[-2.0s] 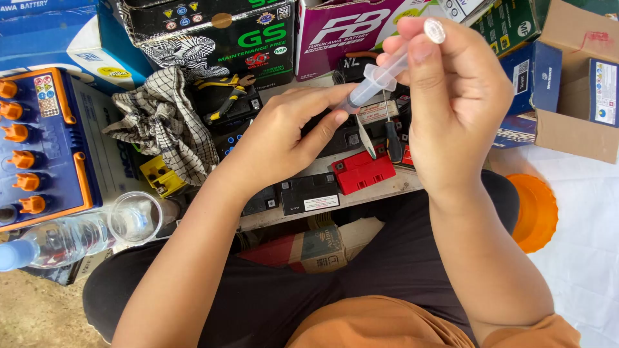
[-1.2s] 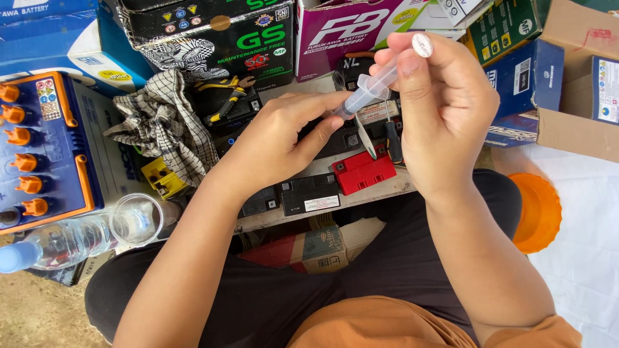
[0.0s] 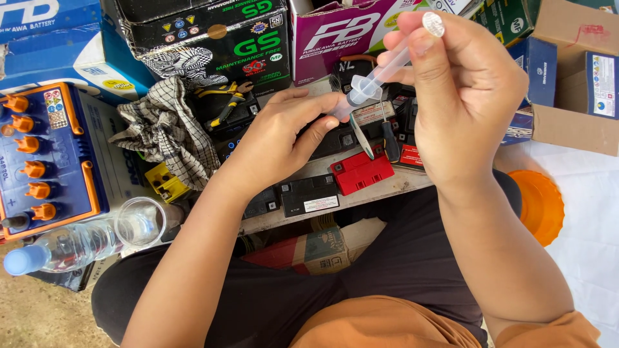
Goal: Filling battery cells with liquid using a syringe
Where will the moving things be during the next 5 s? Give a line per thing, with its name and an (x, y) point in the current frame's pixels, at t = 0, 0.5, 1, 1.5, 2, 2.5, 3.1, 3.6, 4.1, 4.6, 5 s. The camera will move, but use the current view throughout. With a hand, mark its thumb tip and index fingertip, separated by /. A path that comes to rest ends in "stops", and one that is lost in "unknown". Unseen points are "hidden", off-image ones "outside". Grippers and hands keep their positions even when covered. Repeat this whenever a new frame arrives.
clear plastic syringe with needle: (377, 77) (382, 71) (479, 122) (473, 213) (510, 232) (528, 250) (533, 264) (533, 266) (532, 267) (494, 241) (466, 241)
left hand: (335, 123)/(343, 105) (330, 125)/(343, 104) (361, 158)/(367, 107) (434, 290)/(453, 259) (454, 270)/(467, 259) (493, 286)/(509, 261) (515, 289)/(520, 272) (520, 294)/(521, 270) (515, 294)/(518, 266) (445, 297)/(468, 267) (312, 195)/(309, 165)
right hand: (417, 38)/(411, 16) (359, 90)/(372, 31) (429, 128)/(445, 97) (453, 211)/(468, 206) (492, 221)/(505, 223) (470, 255)/(526, 240) (475, 262)/(521, 252) (477, 259)/(515, 254) (482, 258)/(502, 253) (469, 262)/(486, 249) (500, 243)/(482, 221)

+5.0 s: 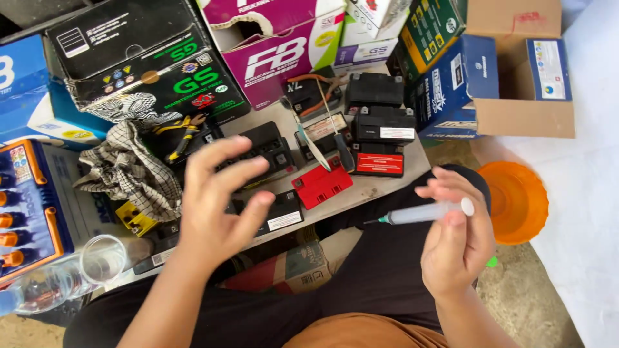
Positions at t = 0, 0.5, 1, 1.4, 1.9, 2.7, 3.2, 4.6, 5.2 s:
clear plastic syringe with needle: (426, 213) (321, 120) (287, 88) (277, 90) (276, 86) (231, 106) (207, 110) (263, 98) (265, 95)
left hand: (271, 192)/(260, 162) (237, 172)/(228, 128) (238, 173)/(224, 123) (237, 172)/(224, 126) (238, 173)/(225, 126) (237, 170)/(228, 127) stops
right hand: (455, 209)/(438, 191) (375, 75)/(330, 102) (327, 35)/(294, 59) (308, 39)/(283, 62) (303, 36)/(277, 58) (227, 86)/(208, 71) (194, 96)/(180, 88) (283, 67)/(259, 61) (286, 61)/(261, 66)

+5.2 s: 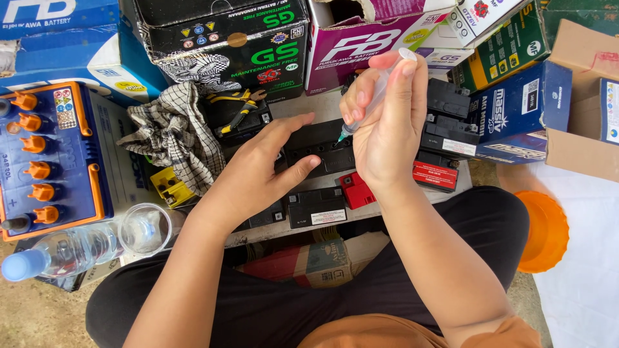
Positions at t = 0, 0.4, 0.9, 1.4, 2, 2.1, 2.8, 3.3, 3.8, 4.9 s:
clear plastic syringe with needle: (374, 95) (374, 94) (445, 78) (504, 222) (531, 237) (528, 224) (400, 97) (364, 86) (329, 97) (304, 116)
left hand: (311, 164)/(311, 118) (311, 164)/(311, 119) (311, 165)/(313, 119) (295, 165)/(296, 135) (286, 161)/(286, 120) (292, 168)/(292, 124) (326, 180)/(310, 109) (325, 182)/(308, 110) (324, 179)/(306, 115) (329, 176)/(303, 136)
right hand: (412, 67)/(378, 66) (411, 66)/(377, 67) (515, 64)/(459, 47) (498, 210)/(488, 205) (523, 224)/(534, 215) (505, 223)/(534, 206) (445, 78)/(417, 42) (398, 64)/(375, 33) (343, 77)/(320, 60) (303, 121)/(287, 103)

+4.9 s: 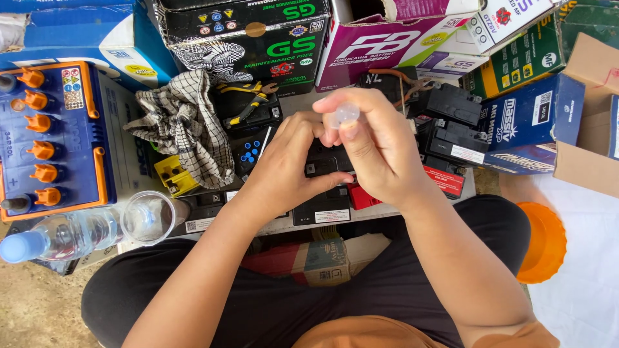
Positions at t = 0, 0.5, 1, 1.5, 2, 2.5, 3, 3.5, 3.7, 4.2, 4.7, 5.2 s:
clear plastic syringe with needle: (340, 120) (335, 122) (369, 101) (373, 106) (366, 118) (362, 112) (371, 108) (372, 109) (374, 108) (371, 99) (367, 92) (352, 96)
left hand: (350, 180)/(328, 138) (348, 177)/(330, 134) (351, 180)/(321, 152) (349, 177)/(321, 150) (347, 180)/(329, 139) (339, 136)/(353, 107) (342, 128)/(358, 110) (348, 140)/(363, 107) (349, 138)/(356, 110) (349, 132)/(360, 108) (349, 130)/(365, 111) (342, 125)/(356, 108)
right hand: (341, 125)/(323, 105) (337, 128)/(314, 112) (387, 82)/(359, 69) (388, 88)/(368, 67) (375, 108)/(359, 89) (367, 107)/(361, 85) (380, 102)/(376, 77) (383, 102)/(384, 79) (387, 102)/(383, 78) (384, 85)/(382, 61) (378, 76)/(381, 51) (351, 80)/(351, 60)

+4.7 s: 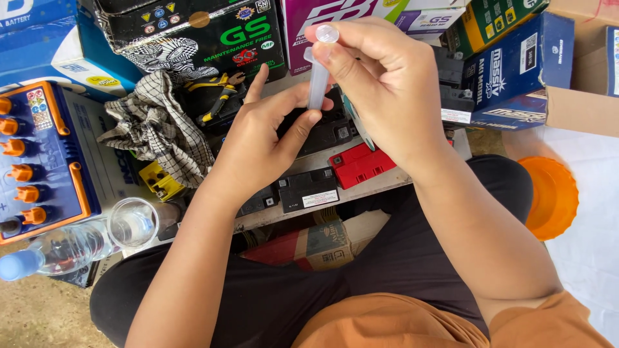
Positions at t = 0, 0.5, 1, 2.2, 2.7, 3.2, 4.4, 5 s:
clear plastic syringe with needle: (319, 73) (302, 81) (303, 85) (307, 83) (308, 82) (310, 80) (323, 73) (403, 179)
left hand: (314, 116)/(326, 94) (302, 112)/(313, 92) (303, 115)/(313, 95) (305, 115)/(318, 99) (309, 117)/(321, 100) (311, 116)/(323, 101) (313, 122)/(322, 100) (287, 151)/(284, 114)
right hand: (319, 55)/(316, 28) (293, 64)/(285, 44) (295, 70)/(285, 49) (298, 63)/(292, 40) (300, 61)/(296, 37) (300, 57)/(300, 32) (308, 86)/(299, 38) (378, 206)/(378, 153)

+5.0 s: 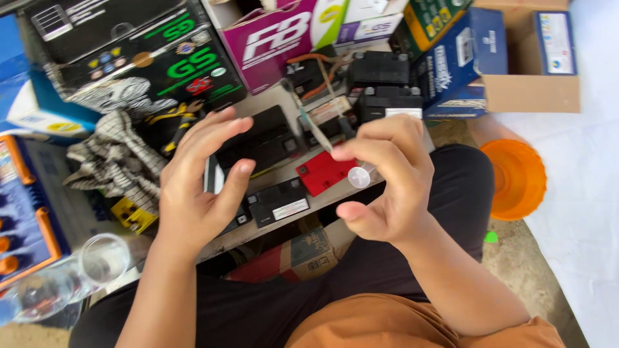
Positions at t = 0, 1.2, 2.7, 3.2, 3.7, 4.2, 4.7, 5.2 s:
clear plastic syringe with needle: (361, 176) (467, 187) (334, 147) (326, 150) (349, 139) (349, 59) (301, 60) (289, 89)
left hand: (250, 161)/(240, 125) (258, 161)/(255, 134) (283, 187)/(252, 122) (274, 182)/(246, 111) (276, 180)/(250, 107) stops
right hand: (336, 206)/(336, 153) (452, 176)/(473, 154) (314, 163)/(315, 127) (303, 161)/(304, 131) (351, 134)/(332, 100) (386, 28)/outside (327, 29)/outside (301, 68)/(283, 32)

